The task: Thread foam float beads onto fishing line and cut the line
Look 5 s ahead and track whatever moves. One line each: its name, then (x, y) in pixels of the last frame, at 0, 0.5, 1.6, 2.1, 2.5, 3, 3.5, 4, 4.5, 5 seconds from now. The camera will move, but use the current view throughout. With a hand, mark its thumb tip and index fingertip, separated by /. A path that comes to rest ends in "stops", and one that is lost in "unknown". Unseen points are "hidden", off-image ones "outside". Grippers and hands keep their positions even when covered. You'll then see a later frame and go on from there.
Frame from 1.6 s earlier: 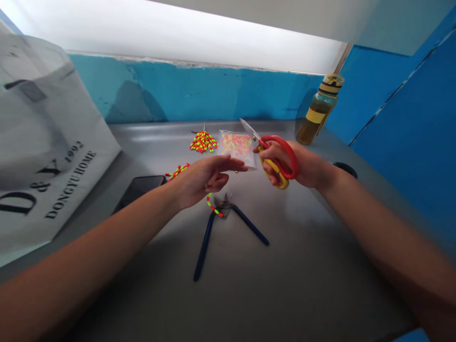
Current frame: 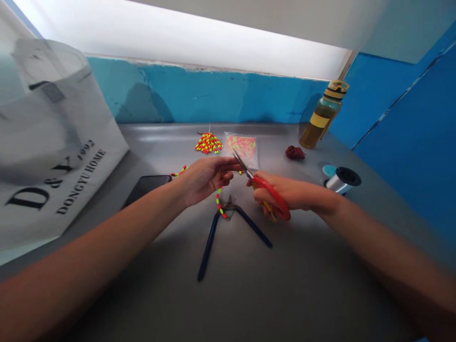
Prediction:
red and yellow scissors: (264, 187) (263, 187) (258, 191) (257, 188) (254, 186) (255, 184) (254, 185) (252, 185) (268, 150) (284, 141)
left hand: (235, 163)/(242, 161) (235, 163)/(241, 162) (239, 164)/(240, 164) (238, 166)/(238, 167) (236, 162)/(239, 162) (234, 161)/(237, 162) (235, 161)/(236, 162) (233, 161)/(235, 161) (223, 150)/(228, 152) (221, 190)/(206, 196)
right hand: (255, 202)/(247, 190) (253, 201)/(246, 189) (245, 201)/(249, 193) (237, 188)/(245, 188) (237, 185)/(241, 182) (236, 184)/(242, 184) (236, 181)/(240, 180) (235, 185)/(238, 184) (261, 159)/(266, 141) (284, 151)/(287, 132)

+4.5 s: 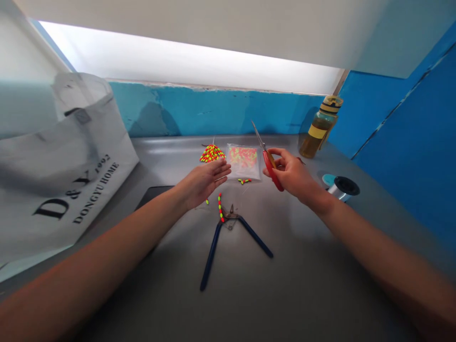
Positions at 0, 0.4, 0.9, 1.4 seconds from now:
red and yellow scissors: (269, 161) (283, 152) (269, 158) hidden
string of red and yellow foam beads: (219, 202) (220, 201) (221, 207) (204, 195)
left hand: (226, 162)/(231, 163) (224, 199)/(210, 205) (227, 204)/(216, 212) (210, 189)/(204, 196)
right hand: (262, 170)/(266, 153) (284, 161)/(286, 144) (272, 166)/(272, 158) unknown

